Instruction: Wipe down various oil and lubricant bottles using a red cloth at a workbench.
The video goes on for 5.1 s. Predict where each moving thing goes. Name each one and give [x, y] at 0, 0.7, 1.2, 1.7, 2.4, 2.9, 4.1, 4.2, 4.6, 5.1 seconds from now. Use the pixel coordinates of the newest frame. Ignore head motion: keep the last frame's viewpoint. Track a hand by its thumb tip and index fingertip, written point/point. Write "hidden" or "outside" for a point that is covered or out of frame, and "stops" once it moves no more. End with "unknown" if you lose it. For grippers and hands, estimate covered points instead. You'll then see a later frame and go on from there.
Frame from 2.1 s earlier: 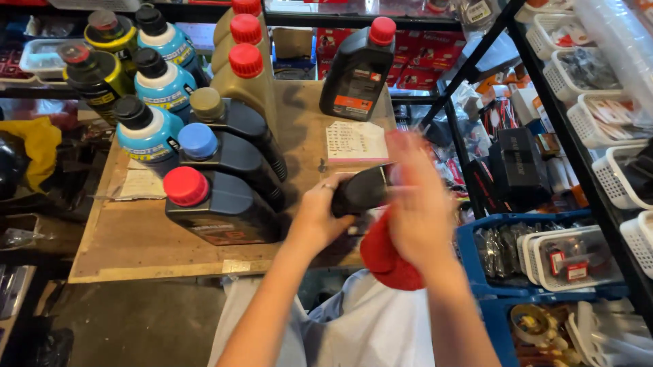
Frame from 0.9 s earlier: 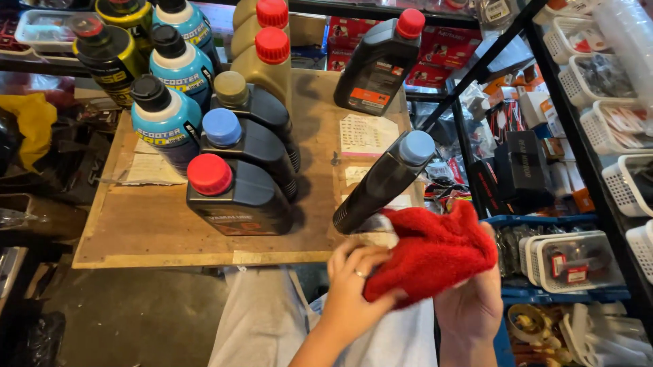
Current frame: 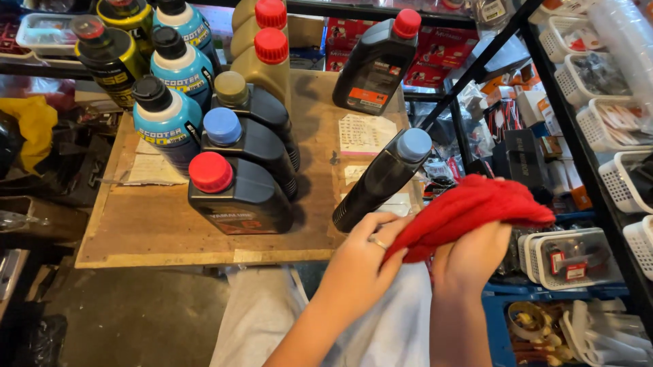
red cloth: [469, 212] [386, 259] [404, 175] [419, 195] [415, 209] [402, 228] [408, 217] [403, 222] stops
black oil bottle with light blue cap: [380, 183] [380, 183] [370, 187] [384, 183] [380, 186] [384, 191] [417, 174] [412, 173] stops
left hand: [398, 254]/[408, 217] [365, 241]/[371, 234] [379, 211]/[364, 172] [387, 218]/[373, 172] [373, 218]/[368, 178] [379, 224]/[365, 180] [406, 190]/[395, 174] [394, 192]/[392, 178] [389, 191]/[386, 186] [390, 191]/[386, 189]
right hand: [466, 208]/[469, 207] [437, 248]/[448, 235] [369, 206]/[383, 170] [386, 202]/[403, 183] [372, 218]/[396, 197] [423, 166]/[416, 135] [524, 245]/[531, 211] [612, 256]/[630, 231] outside outside

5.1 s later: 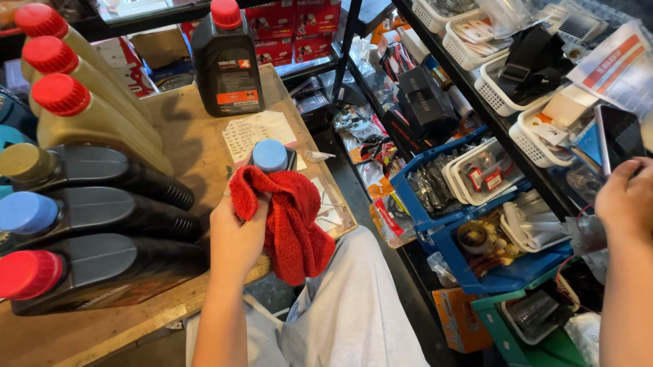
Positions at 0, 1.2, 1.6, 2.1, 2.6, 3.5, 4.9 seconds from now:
red cloth: [286, 219] [265, 217] [312, 215] [270, 212] [276, 228] [276, 214] [278, 190]
black oil bottle with light blue cap: [271, 171] [250, 188] [255, 200] [256, 177] [264, 187] [264, 183] [258, 187]
left hand: [263, 195]/[262, 193] [270, 264]/[223, 183] [256, 247]/[225, 184] [267, 208]/[243, 177] [273, 216]/[245, 178] [273, 214]/[244, 183] [269, 212]/[242, 183]
right hand: [634, 160]/[634, 164] [240, 244]/[270, 185] [346, 173]/[343, 167] [227, 250]/[254, 195] [279, 215]/[285, 188] [274, 157]/[285, 136] [281, 175]/[285, 146]

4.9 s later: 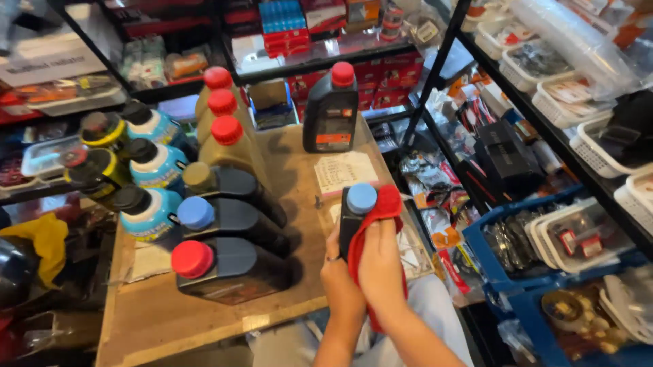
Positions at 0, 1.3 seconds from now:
red cloth: [373, 229] [377, 213]
left hand: [361, 249]/[340, 220] [350, 259]/[338, 234]

